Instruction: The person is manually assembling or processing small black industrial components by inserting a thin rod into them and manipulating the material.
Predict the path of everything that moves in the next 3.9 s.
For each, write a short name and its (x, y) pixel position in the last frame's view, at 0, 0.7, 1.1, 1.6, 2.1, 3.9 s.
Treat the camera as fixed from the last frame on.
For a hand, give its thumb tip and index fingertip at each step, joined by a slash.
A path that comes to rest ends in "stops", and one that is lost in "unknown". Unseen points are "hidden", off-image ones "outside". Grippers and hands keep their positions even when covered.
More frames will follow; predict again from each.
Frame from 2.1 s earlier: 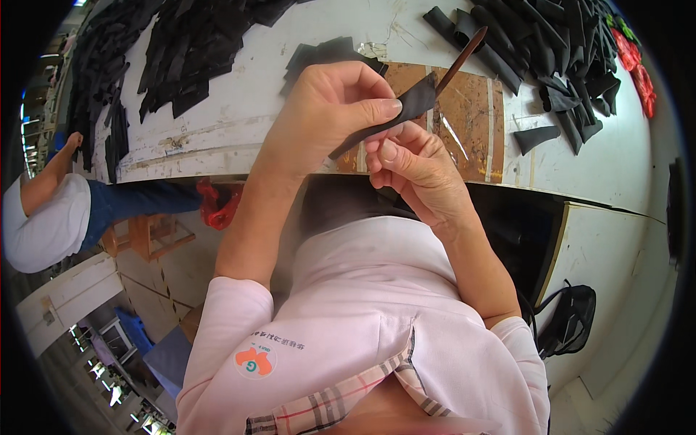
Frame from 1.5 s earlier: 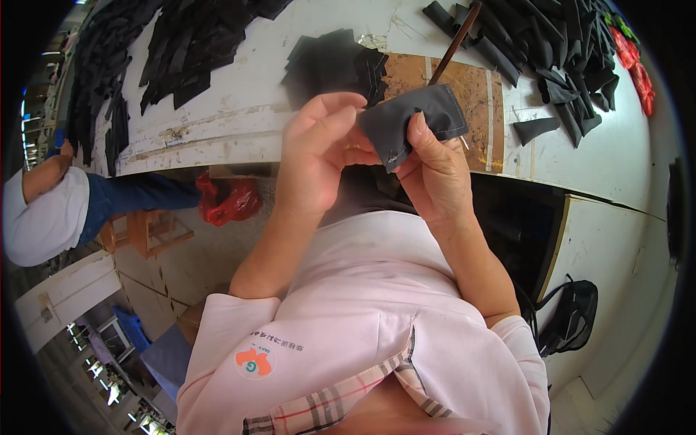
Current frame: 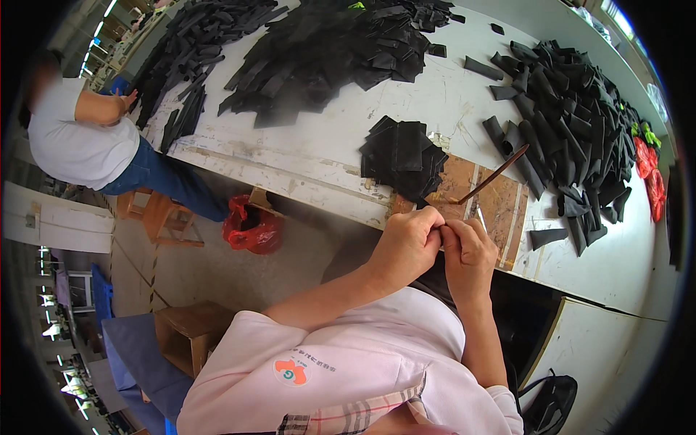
black stitched fabric sleeve: (426, 209) (444, 201) (432, 262) (479, 200) (487, 161) (496, 168)
left hand: (437, 228)/(438, 223) (430, 210)/(436, 197) (436, 262)/(469, 227) (488, 191)/(486, 185) (487, 140)/(514, 140) (510, 182)/(503, 179)
right hand: (446, 232)/(448, 225) (456, 221)/(453, 234) (472, 229)/(462, 240) (505, 191)/(508, 198) (509, 155)/(499, 178) (477, 193)/(479, 202)

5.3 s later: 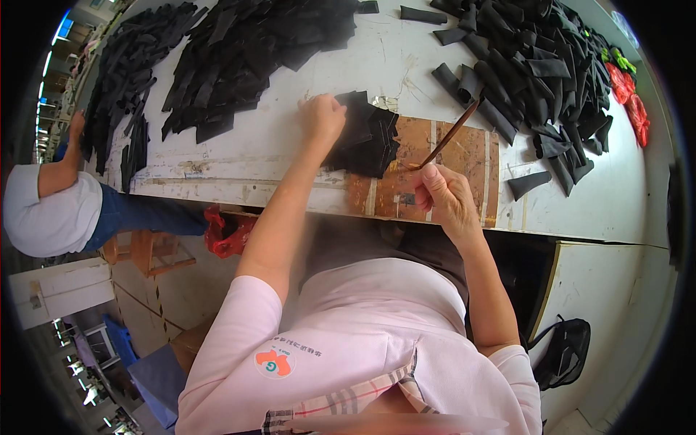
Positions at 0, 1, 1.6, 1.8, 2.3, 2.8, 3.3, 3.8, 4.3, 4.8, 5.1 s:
black stitched fabric sleeve: hidden (350, 117) (408, 207) (408, 219) (403, 193) (387, 147) (417, 149) (437, 198) (420, 176) (464, 92) (451, 129)
left hand: (343, 108)/(333, 109) (352, 126)/(339, 127) (364, 162)/(382, 155) (391, 172)/(403, 180) (394, 196)/(394, 194) (396, 179)/(391, 171) (389, 165)/(392, 155) (412, 232)/(434, 177) (411, 174)/(411, 163) (426, 86)/(469, 72) (437, 127)/(442, 112)
right hand: (427, 164)/(417, 192) (395, 170)/(402, 178) (417, 195)/(417, 195) (418, 214)/(418, 211) (421, 191)/(436, 168) (422, 179)/(418, 172) (419, 175)/(418, 186) (455, 202)/(449, 204) (432, 168)/(438, 179) (481, 92)/(469, 123) (457, 117)/(448, 138)

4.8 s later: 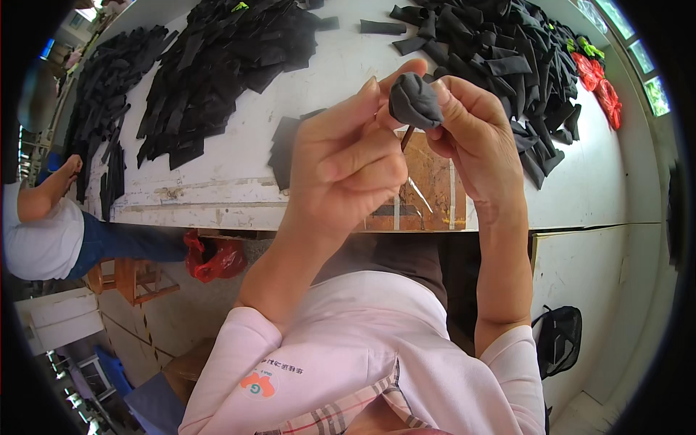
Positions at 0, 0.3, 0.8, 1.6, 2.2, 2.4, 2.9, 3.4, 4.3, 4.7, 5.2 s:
black stitched fabric sleeve: (414, 101) (410, 138) (415, 131) (418, 139) (390, 138) (391, 131) hidden hidden hidden hidden hidden
black stitched fabric sleeve: hidden hidden hidden hidden hidden hidden hidden (305, 140) (336, 157) (343, 162) (342, 171)
left hand: (374, 99)/(417, 81) (395, 137)/(400, 122) (403, 128)/(405, 106) (436, 143)/(430, 134) (358, 114)/(372, 110) (348, 113)/(356, 113) (302, 150)/(287, 132) (276, 139)/(273, 134) (317, 161)/(318, 162) (332, 178)/(332, 177) (337, 181)/(337, 175)
right hand: (432, 98)/(424, 130) (416, 126)/(408, 147) (417, 131)/(415, 134) (400, 164)/(400, 169) (383, 175)/(400, 174) (388, 167)/(399, 166) (443, 140)/(422, 163) (351, 199)/(358, 210) (341, 173)/(350, 170) (333, 192)/(345, 172) (346, 181)/(347, 172)

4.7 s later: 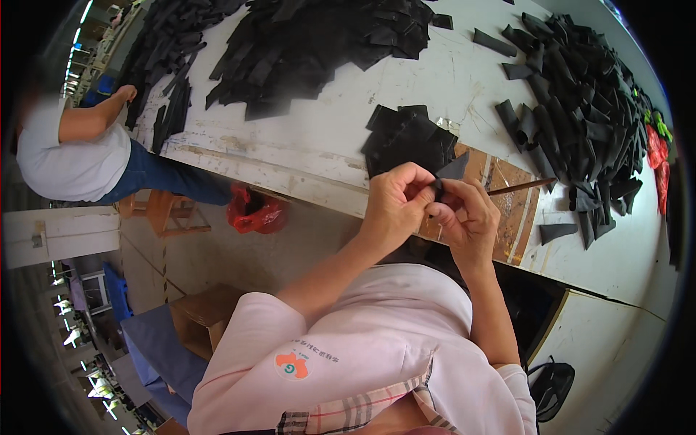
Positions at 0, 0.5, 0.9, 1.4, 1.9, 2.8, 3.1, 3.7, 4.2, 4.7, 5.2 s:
black stitched fabric sleeve: (447, 176) (443, 184) (441, 193) (462, 233) (492, 207) (503, 164) (503, 185) (507, 181) (497, 172) (513, 181) (505, 181)
left hand: (431, 187)/(432, 186) (435, 192)/(438, 187) (434, 194)/(435, 182) (452, 225)/(468, 207) (507, 196)/(512, 190) (505, 150)/(514, 143) (500, 176)/(505, 161) (518, 178)/(519, 157) (521, 186)/(522, 170) (530, 202)/(534, 196) (531, 194)/(530, 186)
right hand: (432, 203)/(447, 188) (443, 194)/(447, 186) (447, 195)/(449, 198) (475, 206)/(470, 214) (521, 196)/(525, 201) (533, 162)/(518, 178) (518, 171)/(504, 187) (528, 173)/(510, 184) (495, 194)/(505, 185) (494, 197)/(497, 200) (493, 193)/(488, 198)

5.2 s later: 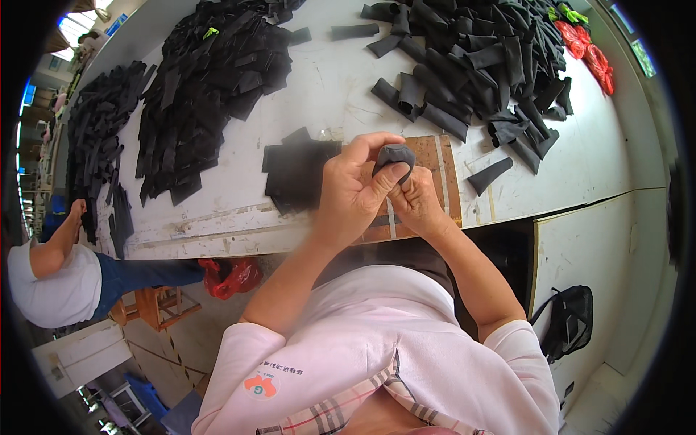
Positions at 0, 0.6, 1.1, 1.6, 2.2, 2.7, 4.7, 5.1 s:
black stitched fabric sleeve: (394, 161) (400, 160) (373, 159) (437, 146) (496, 101) (397, 49) stops
black stitched fabric sleeve: hidden hidden hidden hidden hidden (295, 154) (368, 229) (358, 217)
left hand: (405, 166)/(406, 157) (394, 161)/(394, 147) (353, 160)/(363, 139) (432, 162)/(429, 161) (323, 151)/(305, 142) (273, 142)/(272, 144) (365, 242)/(359, 234) (353, 233)/(355, 216)
right hand: (379, 181)/(381, 185) (378, 185)/(383, 184) (369, 193)/(387, 186) (402, 179)/(397, 181) (424, 124)/(419, 153) (372, 201)/(374, 207) (380, 235)/(381, 232) (376, 226)/(378, 232)

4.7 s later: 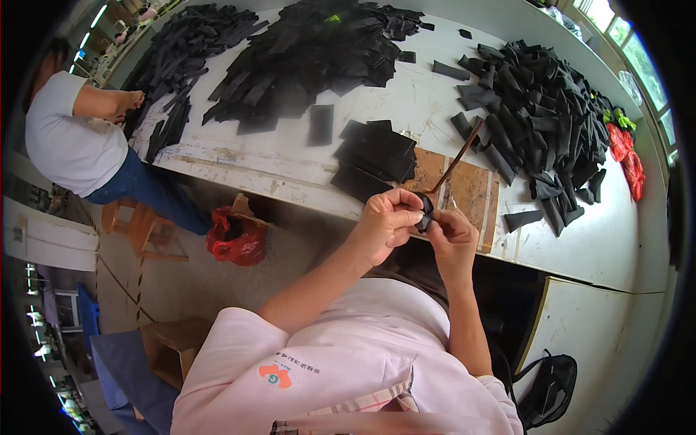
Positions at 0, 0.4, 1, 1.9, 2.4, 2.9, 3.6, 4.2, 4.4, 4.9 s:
black stitched fabric sleeve: (423, 211) (418, 199) (440, 188) (460, 158) (451, 140) (469, 153) (558, 90) hidden hidden hidden
black stitched fabric sleeve: (321, 124) (321, 124) (321, 124) (321, 124) (321, 124) (321, 124) (321, 124) (401, 156) (402, 218) (421, 228)
left hand: (418, 219)/(416, 210) (409, 211)/(415, 197) (439, 182)/(443, 176) (457, 159)/(452, 146) (437, 139)/(442, 130) (482, 166)/(479, 156) (346, 121)/(327, 111) (389, 160)/(395, 166) (409, 199)/(417, 206) (405, 209)/(409, 205)
right hand: (429, 223)/(430, 221) (430, 212)/(429, 219) (457, 179)/(457, 190) (461, 153)/(453, 169) (443, 169)/(459, 167) (450, 174)/(447, 183) (531, 105)/(507, 122) (415, 192)/(424, 182) (421, 220)/(426, 206) (431, 231)/(435, 226)

